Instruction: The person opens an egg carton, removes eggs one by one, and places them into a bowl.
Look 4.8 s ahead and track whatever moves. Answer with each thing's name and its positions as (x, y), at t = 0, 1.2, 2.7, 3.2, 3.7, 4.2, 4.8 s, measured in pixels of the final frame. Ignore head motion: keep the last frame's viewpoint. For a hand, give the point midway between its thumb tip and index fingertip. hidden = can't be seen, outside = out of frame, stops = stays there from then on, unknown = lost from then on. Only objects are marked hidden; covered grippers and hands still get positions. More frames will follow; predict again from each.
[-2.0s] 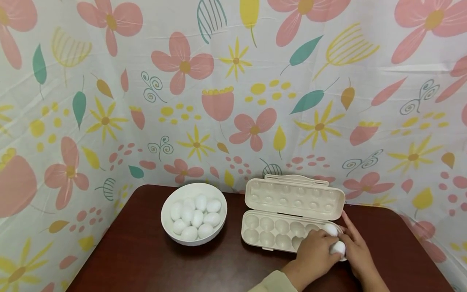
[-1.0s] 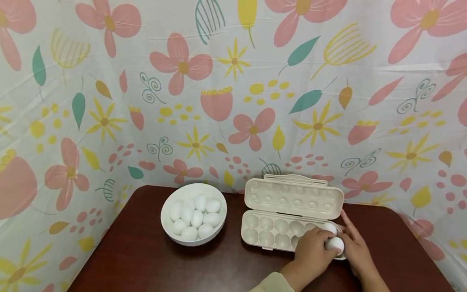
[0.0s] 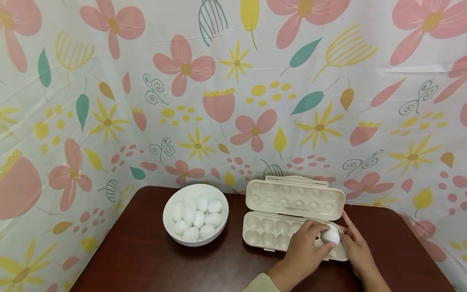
white egg: (330, 237) (274, 203) (209, 204) (207, 207) (208, 208) (208, 207) hidden
left hand: (340, 237) (285, 204) (219, 202) (217, 205) (217, 207) (218, 206) (219, 203)

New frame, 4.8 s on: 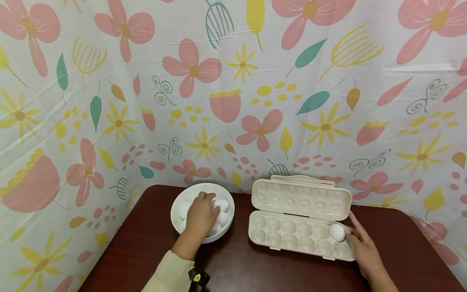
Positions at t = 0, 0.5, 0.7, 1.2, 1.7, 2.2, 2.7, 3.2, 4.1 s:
left hand: (225, 201) (232, 200) (236, 199) (254, 199) (275, 204) (291, 211) (314, 220) (334, 228) (348, 231)

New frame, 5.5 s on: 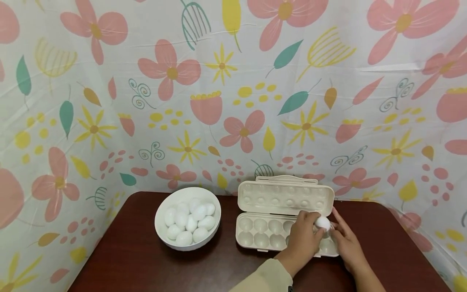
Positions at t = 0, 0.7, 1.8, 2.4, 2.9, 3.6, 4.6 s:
white egg: (323, 223) (310, 215) (248, 202) (208, 198) (192, 212) (191, 224) (192, 222)
left hand: (331, 223) (318, 215) (255, 202) (217, 198) (200, 210) (199, 222) (201, 221)

